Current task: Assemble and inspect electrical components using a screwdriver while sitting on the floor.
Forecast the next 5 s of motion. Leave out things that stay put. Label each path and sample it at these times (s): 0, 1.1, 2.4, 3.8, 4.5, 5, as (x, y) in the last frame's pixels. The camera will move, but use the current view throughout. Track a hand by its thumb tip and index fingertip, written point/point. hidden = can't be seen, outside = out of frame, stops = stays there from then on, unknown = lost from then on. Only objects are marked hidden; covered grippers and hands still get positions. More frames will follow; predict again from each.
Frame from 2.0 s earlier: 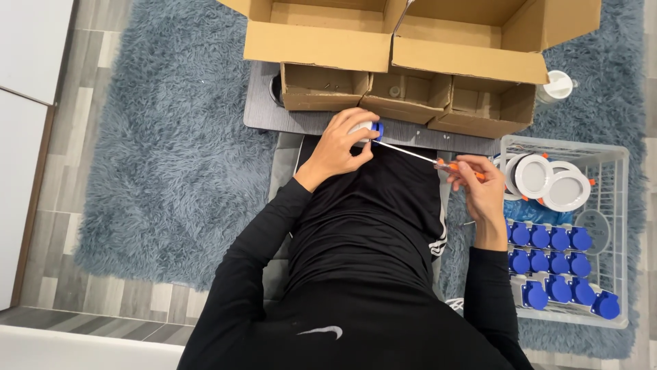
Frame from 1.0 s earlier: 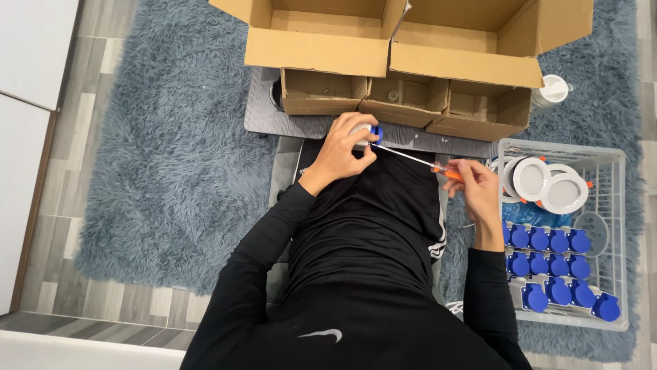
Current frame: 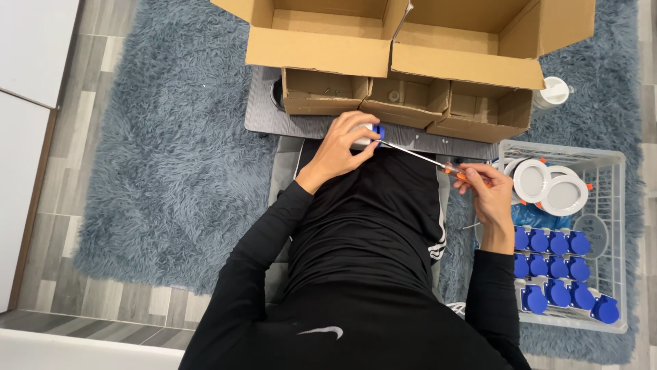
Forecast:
left hand: (376, 144)/(378, 139) (377, 145)/(371, 121) (375, 153)/(374, 147) stops
right hand: (469, 168)/(463, 163) (475, 172)/(471, 158) (474, 169)/(467, 164) (460, 165)/(455, 161) (455, 173)/(459, 163) (457, 170)/(456, 165)

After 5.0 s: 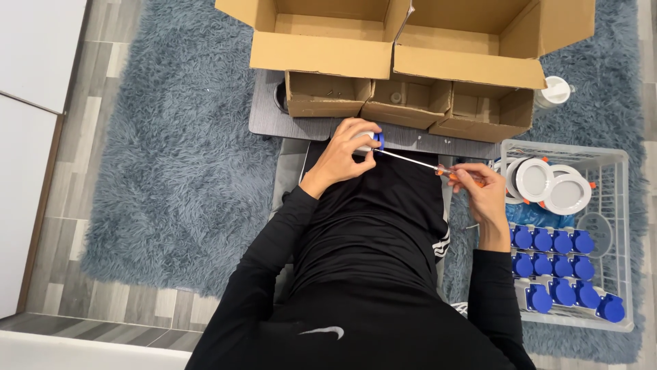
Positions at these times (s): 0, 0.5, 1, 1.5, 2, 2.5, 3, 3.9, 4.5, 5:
orange-handled screwdriver: (434, 168) (435, 168) (437, 167) (442, 167) (443, 167) (444, 167) (445, 166) (445, 165) (374, 190) (372, 192)
left hand: (371, 153)/(377, 147) (373, 153)/(380, 146) (374, 153)/(380, 145) (376, 152)/(380, 145) (377, 151)/(380, 146) (376, 152)/(380, 149) (377, 150)/(380, 146) (360, 127)/(361, 127) (369, 147)/(373, 127) (363, 161)/(376, 139)
right hand: (459, 169)/(458, 164) (464, 164)/(454, 165) (465, 164)/(457, 162) (464, 173)/(465, 167) (464, 174)/(467, 170) (462, 176)/(467, 171) (463, 177)/(469, 170) (467, 177)/(472, 168) (397, 196)/(394, 189) (390, 200)/(389, 194)

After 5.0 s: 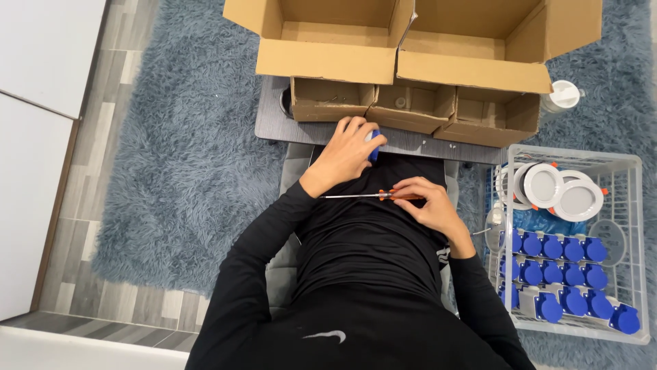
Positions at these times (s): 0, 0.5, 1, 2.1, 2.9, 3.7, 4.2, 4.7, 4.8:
orange-handled screwdriver: (376, 195) (375, 193) (377, 192) (377, 192) (388, 199) (413, 179) (415, 181) (404, 186) (404, 186)
blue socket with flip lid: (375, 144) (372, 137) (375, 147) (358, 149) (340, 140) (344, 147) stops
left hand: (368, 164)/(381, 142) (372, 158)/(381, 131) (380, 165)/(388, 141) (368, 162)/(351, 140) (323, 130)/(344, 126) (357, 141)/(357, 138) (355, 140)/(356, 139) (360, 137)/(357, 144) (359, 136)/(356, 145)
right hand: (394, 203)/(393, 198) (395, 199)/(393, 194) (400, 180)/(398, 171) (520, 110)/(523, 95) (408, 207)/(405, 200) (421, 190)/(424, 180) (423, 192)/(427, 181) (420, 197)/(411, 193) (411, 199)/(412, 187)

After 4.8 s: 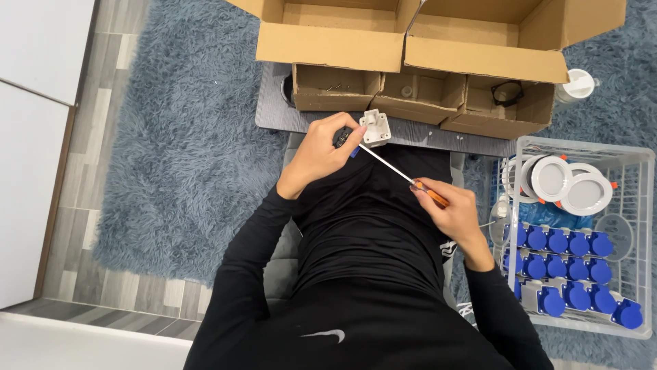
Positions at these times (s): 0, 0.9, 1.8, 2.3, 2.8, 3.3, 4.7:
orange-handled screwdriver: (408, 179) (400, 179) (400, 182) (395, 182) (397, 180) (395, 182) (394, 187)
right hand: (415, 192)/(416, 180) (404, 192)/(406, 180) (404, 193)/(406, 181) (403, 195)/(403, 184) (406, 193)/(409, 179) (399, 196)/(403, 183) (398, 203)/(401, 189)

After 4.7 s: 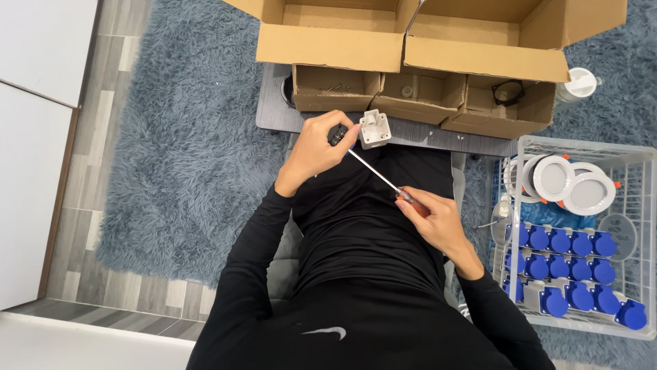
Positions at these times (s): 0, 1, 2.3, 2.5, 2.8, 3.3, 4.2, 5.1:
blue socket with flip lid: (338, 137) (341, 135) (352, 148) (371, 164) (378, 174) (380, 182) (381, 182) (385, 173)
left hand: (359, 124)/(354, 134) (357, 121)/(352, 134) (367, 149)/(368, 135) (370, 147)/(386, 149) (376, 150)/(393, 159) (374, 158)/(390, 185) (378, 154)/(393, 167) (379, 171)/(395, 154)
right hand: (398, 203)/(401, 189) (391, 201)/(393, 187) (388, 180)/(388, 164) (372, 188)/(388, 148) (366, 185)/(379, 152) (401, 183)/(389, 172) (368, 198)/(386, 162) (372, 184)/(397, 158)

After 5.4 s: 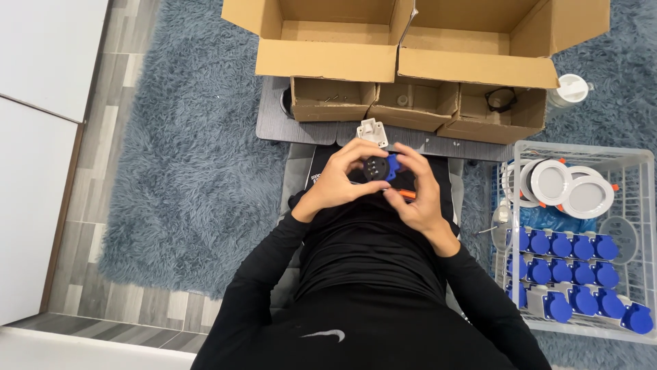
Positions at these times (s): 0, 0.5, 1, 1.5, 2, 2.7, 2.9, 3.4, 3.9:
blue socket with flip lid: (380, 168) (382, 167) (381, 161) (349, 54) hidden hidden hidden hidden hidden
left hand: (388, 186)/(388, 153) (386, 189)/(391, 150) (385, 173)/(394, 141) (358, 68)/(356, 38) (332, 63)/(327, 69) (381, 158)/(363, 119) (379, 151)/(367, 118) (387, 152)/(372, 122) (386, 157)/(371, 124)
right hand: (384, 189)/(400, 154) (388, 179)/(397, 159) (393, 177)/(404, 151) (405, 170)/(406, 157) (451, 155)/(462, 143) (426, 150)/(427, 150) (431, 149)/(428, 151) (388, 138)/(386, 136) (373, 134)/(368, 131)

